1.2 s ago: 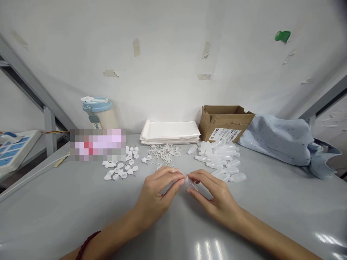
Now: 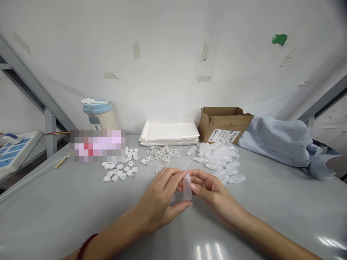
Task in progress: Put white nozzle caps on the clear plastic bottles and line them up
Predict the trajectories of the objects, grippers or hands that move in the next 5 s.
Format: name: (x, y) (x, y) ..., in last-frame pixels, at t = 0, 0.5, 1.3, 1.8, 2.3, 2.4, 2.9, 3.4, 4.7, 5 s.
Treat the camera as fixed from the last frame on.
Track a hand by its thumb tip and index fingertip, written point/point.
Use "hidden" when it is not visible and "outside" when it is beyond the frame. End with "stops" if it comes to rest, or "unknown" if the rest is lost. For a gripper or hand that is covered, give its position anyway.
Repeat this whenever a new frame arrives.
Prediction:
clear plastic bottle: (187, 188) (163, 192) (177, 212) (179, 207) (177, 203) (176, 204) (173, 207) (91, 190) (94, 187) (94, 187)
white cap with thin strap: (187, 175) (165, 176) (177, 191) (180, 188) (177, 187) (176, 188) (174, 192) (97, 177) hidden hidden
pile of white nozzle caps: (121, 166) (121, 166) (124, 165) (139, 153) (131, 154) stops
white nozzle cap: hidden hidden hidden hidden hidden hidden (113, 173) (113, 173) (112, 171) (119, 148)
left hand: (187, 201)/(190, 175) (165, 204)/(168, 180) (133, 183)/(117, 154) (151, 157)/(137, 143) (150, 167)/(146, 151) (160, 185)/(161, 172) (170, 216)/(178, 192) (96, 197)/(99, 179) (116, 173)/(117, 172) (129, 149)/(130, 146)
right hand: (190, 185)/(182, 177) (185, 188)/(181, 182) (178, 202)/(171, 192) (180, 198)/(174, 189) (176, 194)/(172, 187) (174, 197)/(172, 188) (175, 202)/(169, 194) (174, 201)/(171, 196) stops

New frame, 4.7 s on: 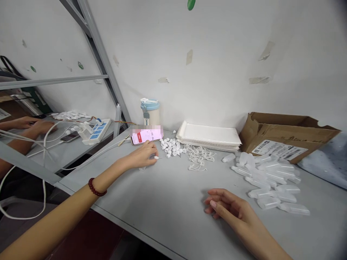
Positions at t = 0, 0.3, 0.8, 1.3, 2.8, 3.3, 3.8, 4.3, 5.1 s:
white cap with thin strap: hidden hidden hidden hidden hidden hidden hidden (193, 162) (204, 166)
white nozzle cap: (156, 157) (163, 140) hidden hidden hidden hidden hidden hidden hidden
left hand: (157, 160)/(157, 159) (169, 142)/(169, 140) (144, 172)/(151, 156) (148, 174)/(153, 161) (175, 132)/(174, 129) (179, 131)/(178, 128) (192, 160)/(195, 161) (189, 165)/(194, 166) (203, 166)/(205, 168)
right hand: (211, 199)/(205, 195) (211, 199)/(205, 195) (210, 199)/(204, 196) (209, 200)/(204, 196) (208, 199)/(204, 196) (217, 192)/(212, 188) (243, 177)/(239, 177) (246, 177)/(233, 171) (250, 178)/(234, 172)

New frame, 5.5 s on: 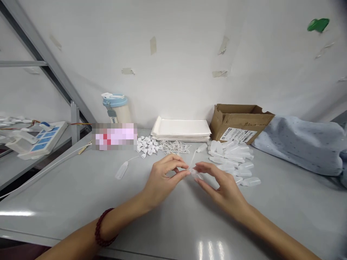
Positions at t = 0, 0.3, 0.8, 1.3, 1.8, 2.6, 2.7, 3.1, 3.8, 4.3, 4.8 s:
clear plastic bottle: (121, 170) (121, 170) (121, 170) (121, 170) (121, 170) (121, 170) (121, 170) (121, 170) (121, 170) (116, 175) (116, 175)
clear plastic bottle: (197, 175) (196, 177) (195, 183) (196, 188) (155, 174) (125, 171) (125, 171) (125, 172) (125, 170) (122, 175) (122, 175)
white cap with thin strap: (191, 169) (194, 173) (193, 174) (196, 176) (157, 163) (129, 163) (129, 163) (129, 163) (129, 162) (127, 167) (127, 167)
left hand: (188, 171)/(190, 170) (191, 177)/(196, 175) (190, 174)/(194, 175) (196, 200)/(199, 176) (158, 186)/(158, 165) (127, 181)/(132, 164) (126, 181)/(132, 163) (125, 182)/(134, 161) (124, 180)/(131, 163) (120, 184)/(129, 166) (123, 188)/(133, 166)
right hand: (200, 177)/(196, 166) (197, 182)/(196, 168) (195, 184)/(192, 174) (195, 181)/(196, 180) (191, 190)/(188, 186) (189, 186)/(189, 187) (190, 185)/(189, 187) (190, 186)/(189, 187) (190, 187)/(188, 189) stops

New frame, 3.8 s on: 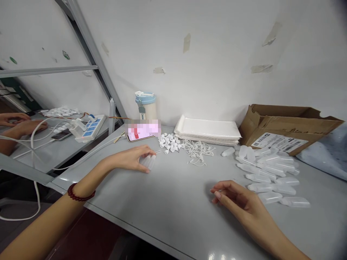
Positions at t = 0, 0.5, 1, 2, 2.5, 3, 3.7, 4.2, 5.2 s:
clear plastic bottle: (228, 152) (228, 152) (228, 152) (228, 152) (228, 152) (228, 152) (224, 152) (221, 179) (222, 185)
white cap with thin strap: hidden hidden hidden hidden hidden (196, 156) (197, 152) (209, 166) (219, 174)
left hand: (150, 171)/(155, 157) (146, 174)/(154, 159) (149, 178)/(157, 160) (148, 175)/(155, 162) (155, 172)/(160, 158) (193, 162)/(195, 164) (193, 154)/(199, 155) (208, 167)/(212, 170) (215, 178)/(220, 177)
right hand: (216, 191)/(212, 192) (216, 192)/(212, 193) (216, 192)/(213, 194) (215, 191)/(212, 193) (222, 184)/(219, 187) (250, 166)/(243, 164) (228, 154)/(220, 157) (222, 177)/(215, 168) (218, 186)/(218, 174)

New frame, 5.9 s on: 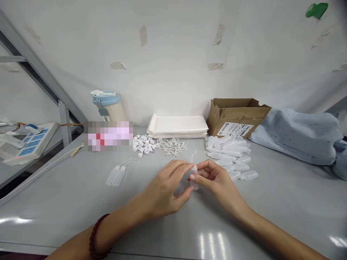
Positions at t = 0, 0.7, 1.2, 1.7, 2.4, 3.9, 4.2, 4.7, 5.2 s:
clear plastic bottle: (194, 178) (159, 175) (125, 180) stops
clear plastic bottle: hidden hidden hidden hidden hidden (225, 169) (226, 171) (218, 170) (196, 176)
white cap with thin strap: (194, 168) (159, 162) (129, 170) (127, 170) hidden (130, 169) stops
white cap with thin strap: hidden hidden hidden hidden hidden (173, 153) (175, 153) (174, 158) (189, 175)
left hand: (191, 186)/(197, 168) (157, 184)/(164, 165) (122, 189)/(133, 171) (119, 187)/(130, 171) (132, 170)/(140, 153) (170, 156)/(177, 158) (173, 155)/(175, 154) (177, 154)/(175, 153) (190, 174)/(193, 173)
right hand: (190, 175)/(197, 171) (191, 170)/(194, 171) (188, 174)/(190, 178) (188, 175)/(190, 179) (191, 171)/(193, 175) (224, 171)/(215, 168) (230, 174)/(218, 168) (226, 170)/(216, 173) (196, 177)/(192, 171)

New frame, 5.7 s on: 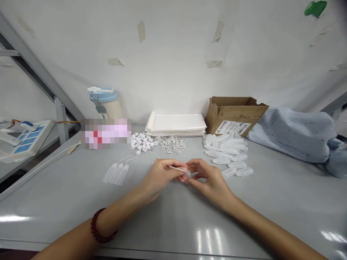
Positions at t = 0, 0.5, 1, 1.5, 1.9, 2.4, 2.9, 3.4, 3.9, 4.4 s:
clear plastic bottle: (188, 176) (187, 176) (189, 177) (191, 178) (189, 175) (189, 169) (182, 174) (151, 169) (137, 172) (134, 173)
white cap with thin strap: (186, 172) (186, 171) (187, 170) (190, 170) (185, 168) (187, 161) (183, 163) (154, 159) (141, 163) (138, 164)
left hand: (187, 170)/(189, 170) (188, 169)/(191, 175) (186, 167)/(186, 170) (192, 176)/(190, 175) (188, 168)/(188, 171) (188, 178)/(189, 160) (182, 181)/(187, 165) (147, 176)/(155, 163) (130, 178)/(139, 171) (125, 180)/(136, 172)
right hand: (186, 178)/(185, 168) (180, 183)/(179, 172) (182, 180)/(184, 168) (181, 182)/(195, 176) (185, 176)/(188, 164) (188, 173)/(187, 162) (183, 177)/(183, 168) (186, 172)/(186, 167) (186, 170)/(185, 168) (188, 166)/(188, 164)

